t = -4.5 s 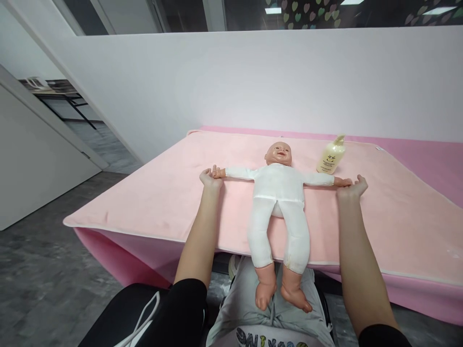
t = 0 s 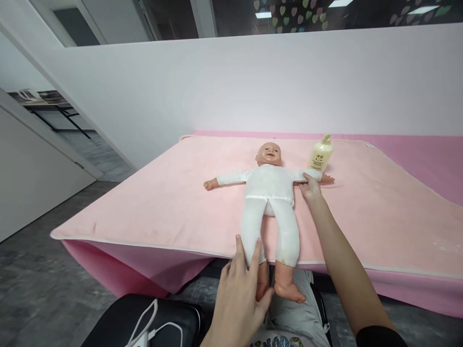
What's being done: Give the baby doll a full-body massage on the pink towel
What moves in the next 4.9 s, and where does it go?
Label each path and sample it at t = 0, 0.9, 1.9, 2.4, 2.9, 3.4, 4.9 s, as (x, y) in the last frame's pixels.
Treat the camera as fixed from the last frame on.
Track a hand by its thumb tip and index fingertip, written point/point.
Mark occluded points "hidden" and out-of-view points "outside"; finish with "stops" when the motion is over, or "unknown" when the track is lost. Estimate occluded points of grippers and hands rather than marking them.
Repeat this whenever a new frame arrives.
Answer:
left hand: (264, 285)/(261, 242) (270, 297)/(274, 288) (249, 216)/(242, 194) (262, 199)/(259, 181) (231, 242)/(221, 220) (257, 188)/(252, 174) (245, 204)/(247, 186)
right hand: (302, 174)/(307, 170) (301, 175)/(306, 169) (296, 174)/(297, 159) (293, 180)/(282, 167) (302, 177)/(307, 170) (290, 179)/(282, 165) (296, 173)/(295, 169)

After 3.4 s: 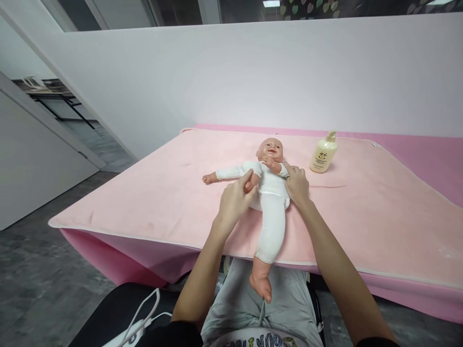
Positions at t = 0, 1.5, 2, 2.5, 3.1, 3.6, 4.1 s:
left hand: (256, 186)/(252, 170) (242, 201)/(245, 183) (236, 217)/(232, 194) (253, 191)/(256, 178) (233, 226)/(229, 203) (239, 211)/(237, 191) (255, 187)/(259, 176)
right hand: (291, 178)/(283, 162) (298, 171)/(297, 167) (294, 173)/(290, 168) (290, 179)/(283, 166) (294, 172)/(293, 169) (293, 173)/(292, 169) (289, 180)/(282, 167)

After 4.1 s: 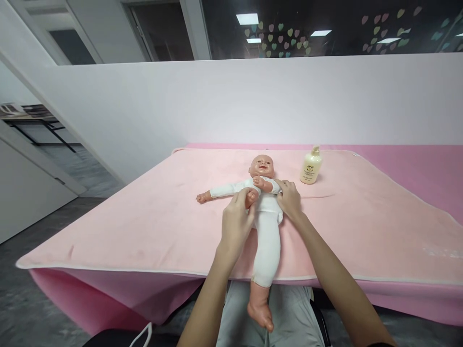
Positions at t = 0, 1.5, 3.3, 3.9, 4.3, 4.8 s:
left hand: (251, 203)/(253, 192) (200, 284)/(204, 255) (220, 180)/(219, 178) (244, 181)/(240, 167) (252, 185)/(250, 172) (251, 184)/(247, 170)
right hand: (282, 193)/(274, 181) (296, 189)/(299, 187) (251, 309)/(258, 283) (294, 247)/(300, 232) (281, 218)/(279, 206) (265, 221)/(262, 214)

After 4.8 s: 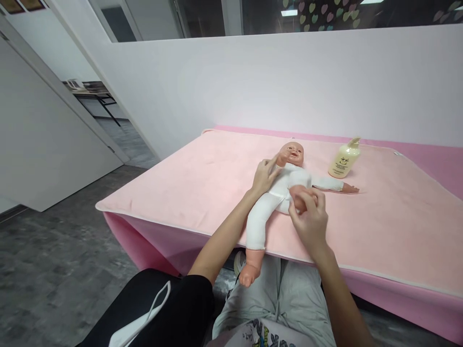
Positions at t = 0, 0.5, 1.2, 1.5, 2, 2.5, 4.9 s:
left hand: (280, 168)/(277, 154) (275, 163)/(271, 151) (274, 164)/(271, 153) (280, 172)/(279, 159) (269, 159)/(268, 157) (279, 170)/(277, 161) unknown
right hand: (295, 203)/(294, 196) (297, 259)/(304, 264) (300, 233)/(312, 231) (295, 213)/(301, 206) (292, 263)/(303, 273) (302, 198)/(309, 189) unknown

